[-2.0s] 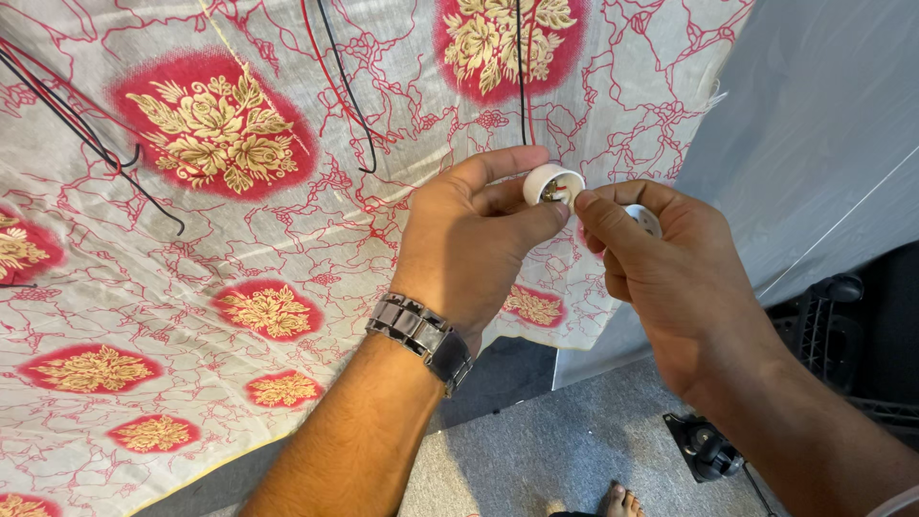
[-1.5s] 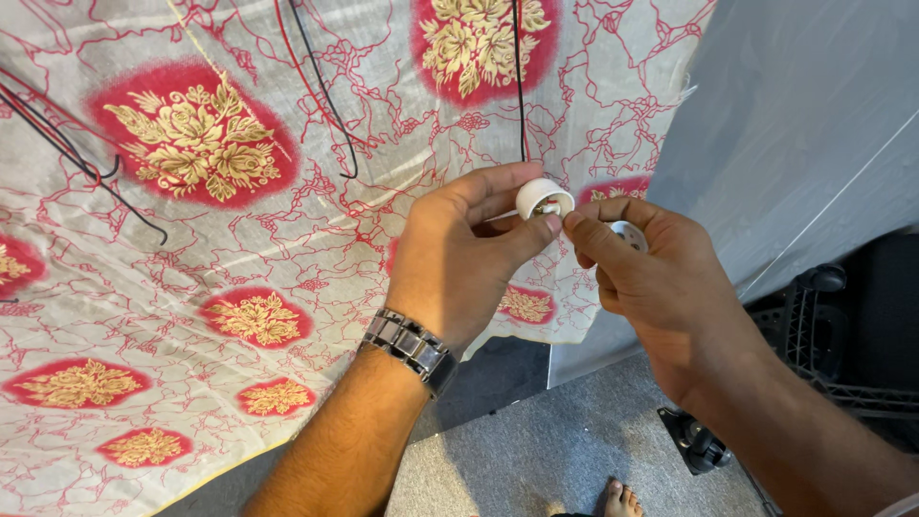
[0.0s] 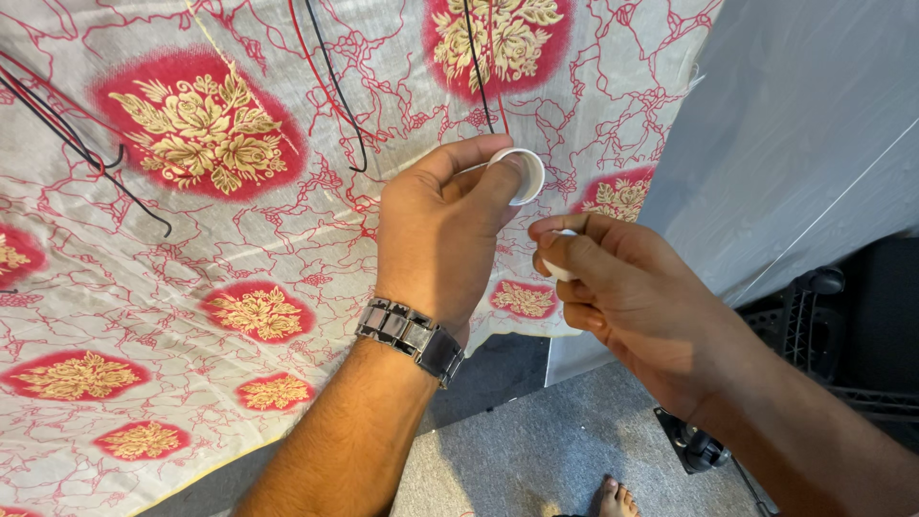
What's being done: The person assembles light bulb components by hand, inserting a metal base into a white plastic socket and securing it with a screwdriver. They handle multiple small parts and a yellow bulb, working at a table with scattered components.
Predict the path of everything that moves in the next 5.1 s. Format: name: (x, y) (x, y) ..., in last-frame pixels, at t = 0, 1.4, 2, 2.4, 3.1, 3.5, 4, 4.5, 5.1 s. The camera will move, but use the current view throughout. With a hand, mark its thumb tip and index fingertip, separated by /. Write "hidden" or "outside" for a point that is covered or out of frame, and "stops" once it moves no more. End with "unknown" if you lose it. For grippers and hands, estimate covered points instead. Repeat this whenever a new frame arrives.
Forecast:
white socket cap on wires: (518, 175) (533, 171) (522, 174) (525, 178) (526, 174) (502, 155) (496, 155) (474, 146) (458, 143)
white plastic socket body: (560, 256) (547, 213) (548, 202) (546, 207) (544, 204) (522, 183) (515, 184) (496, 156) (478, 149)
left hand: (517, 161)/(513, 148) (531, 169)/(536, 143) (532, 192)/(519, 136) (533, 197)/(511, 126) (529, 192)/(490, 127) (496, 160)/(475, 114) (483, 162)/(468, 120) (446, 141)/(455, 136) (431, 136)/(456, 143)
right hand: (543, 231)/(523, 241) (551, 197)/(539, 211) (552, 212)/(546, 214) (582, 193)/(544, 232) (574, 203)/(526, 250) (590, 217)/(538, 232) (578, 220)/(542, 212) (576, 260)/(553, 263) (574, 204)/(540, 222)

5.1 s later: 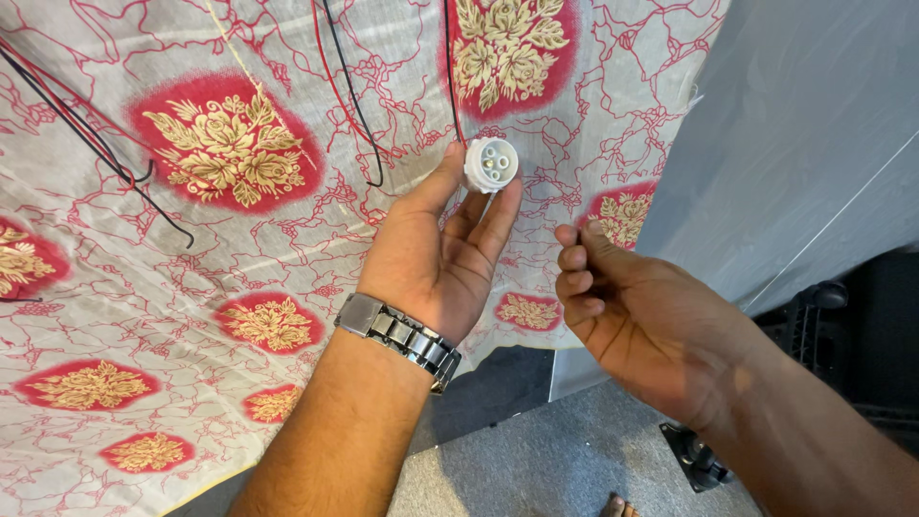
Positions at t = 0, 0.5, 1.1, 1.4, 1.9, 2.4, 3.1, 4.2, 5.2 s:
white socket cap on wires: (474, 158) (487, 163) (482, 172) (485, 170) (507, 187) hidden hidden hidden (515, 219)
white plastic socket body: (492, 164) (506, 178) (501, 182) (504, 177) (524, 192) (525, 192) (526, 194) (528, 198) (526, 241)
left hand: (449, 151)/(471, 158) (468, 155)/(478, 151) (463, 162)/(477, 170) (467, 164)/(475, 166) (488, 169)/(507, 177) (492, 174)/(512, 176) (494, 178)/(510, 178) (494, 176)/(511, 183) (517, 211)/(520, 187)
right hand: (585, 217)/(552, 234) (586, 222)/(562, 230) (588, 206)/(565, 220) (581, 192)/(566, 205) (560, 190)/(547, 196) (560, 191)/(551, 192) (554, 185)/(549, 186) (542, 185)/(542, 203) (570, 252)/(532, 244)

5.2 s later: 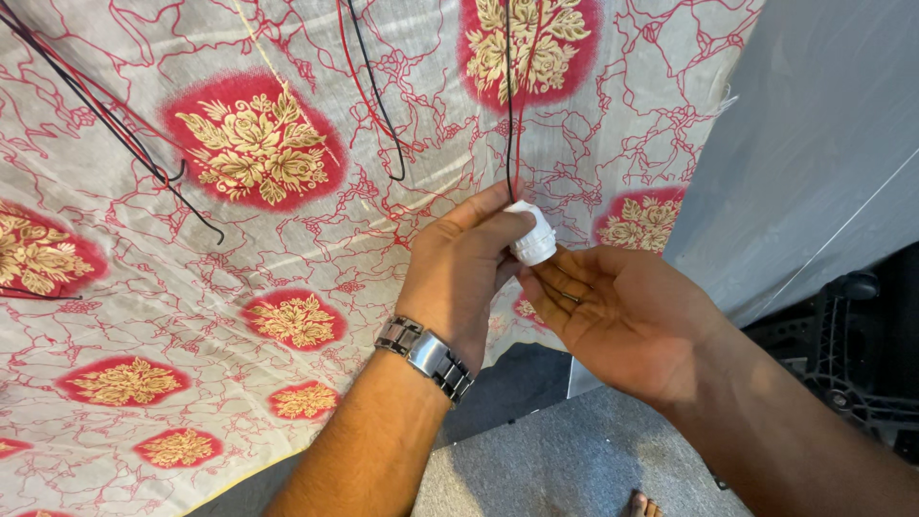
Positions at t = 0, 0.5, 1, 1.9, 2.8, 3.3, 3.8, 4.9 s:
white socket cap on wires: (523, 220) (502, 213) (489, 218) (561, 66) hidden hidden hidden hidden
white plastic socket body: (534, 243) (515, 235) (489, 244) (556, 89) hidden hidden hidden hidden
left hand: (523, 215)/(527, 188) (493, 203)/(504, 183) (469, 219)/(482, 195) (525, 287)/(549, 284) outside unknown
right hand: (579, 254)/(539, 246) (572, 259)/(531, 255) (559, 269)/(524, 263) (603, 297)/(570, 282) outside unknown

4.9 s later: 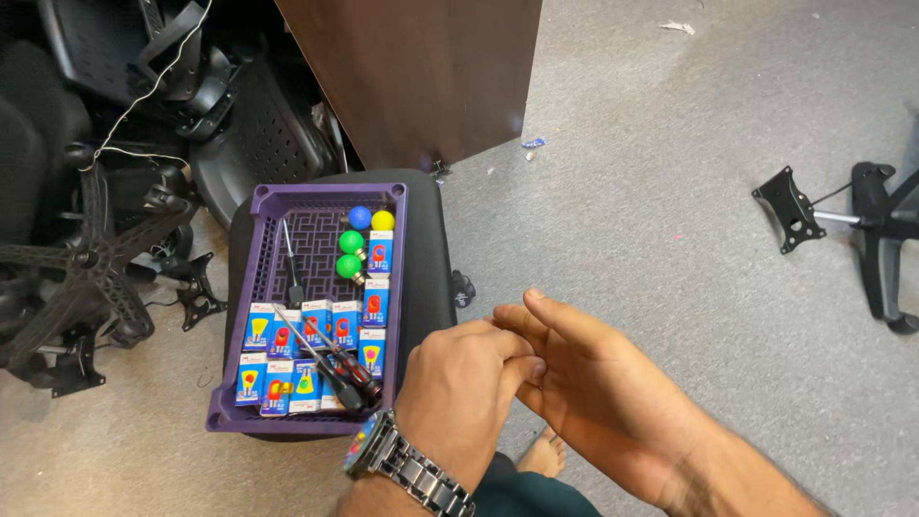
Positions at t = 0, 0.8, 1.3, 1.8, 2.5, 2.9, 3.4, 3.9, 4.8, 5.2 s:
yellow light bulb: (382, 221) (382, 221) (382, 221) (382, 221) (382, 221) (382, 221) (382, 221) (382, 221) (382, 221) (408, 186)
left hand: (531, 360)/(530, 357) (560, 82)/(555, 83) outside outside outside outside (462, 24)/(460, 28) (495, 194)/(489, 193) (420, 198)/(414, 202) (423, 192)/(405, 204)
right hand: (535, 296)/(487, 328) (551, 32)/(529, 68) outside outside outside outside outside (476, 103)/(475, 118) (412, 169)/(419, 186) (403, 173)/(408, 191)

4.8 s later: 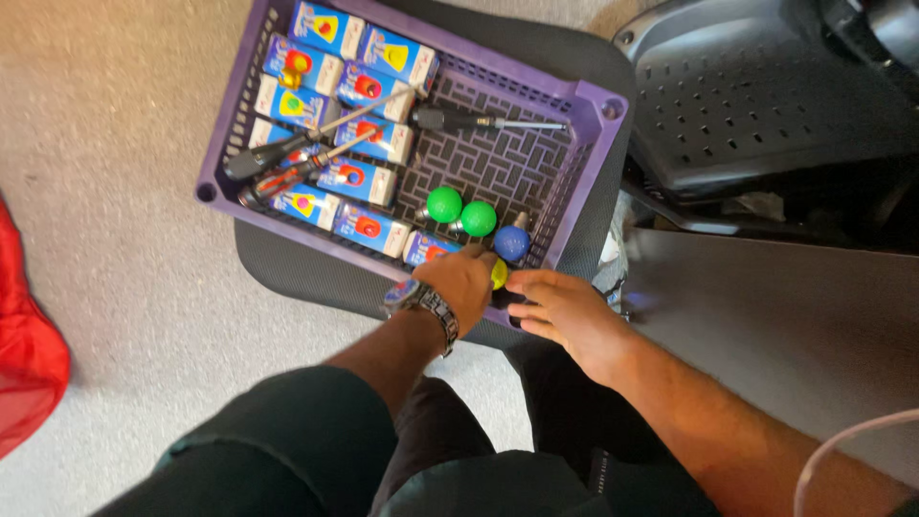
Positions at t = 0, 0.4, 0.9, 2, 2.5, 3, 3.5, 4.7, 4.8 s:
yellow light bulb: (497, 273) (498, 272) (471, 281) outside outside outside hidden hidden hidden
left hand: (486, 279)/(490, 267) (496, 285)/(495, 254) (501, 287)/(475, 252) outside outside outside outside unknown
right hand: (530, 286)/(511, 283) (530, 270)/(512, 265) (514, 265)/(504, 257) outside outside outside outside unknown

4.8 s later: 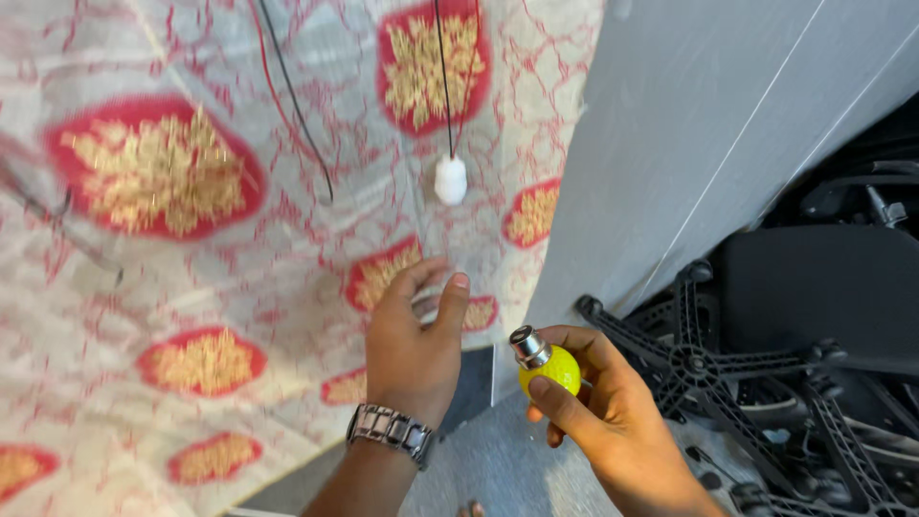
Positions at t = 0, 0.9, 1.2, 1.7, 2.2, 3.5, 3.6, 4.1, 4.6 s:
white socket cap on wires: (451, 169) (472, 231) (435, 205) (429, 222) (425, 234) (430, 251) (423, 250) (392, 239) (381, 170)
white plastic socket body: (451, 190) (486, 246) (448, 215) (446, 222) (440, 231) (448, 254) (440, 254) (410, 256) (389, 186)
yellow light bulb: (547, 371) (535, 296) (530, 258) (527, 246) (545, 264) (564, 348) (563, 348) (573, 342) (631, 388)
left hand: (461, 278)/(441, 262) (459, 224)/(478, 236) (410, 194)/(443, 205) (408, 188)/(438, 216) (404, 200)/(436, 223) (410, 223)/(442, 247) (404, 221)/(441, 247) (407, 237)/(387, 218) (477, 305)/(474, 302)
right hand: (536, 383)/(531, 351) (512, 323)/(522, 268) (505, 281)/(517, 224) (501, 271)/(514, 210) (527, 286)/(531, 230) (557, 332)/(544, 320) (555, 336)/(541, 324) (561, 339)/(547, 330) (611, 367)/(599, 359)

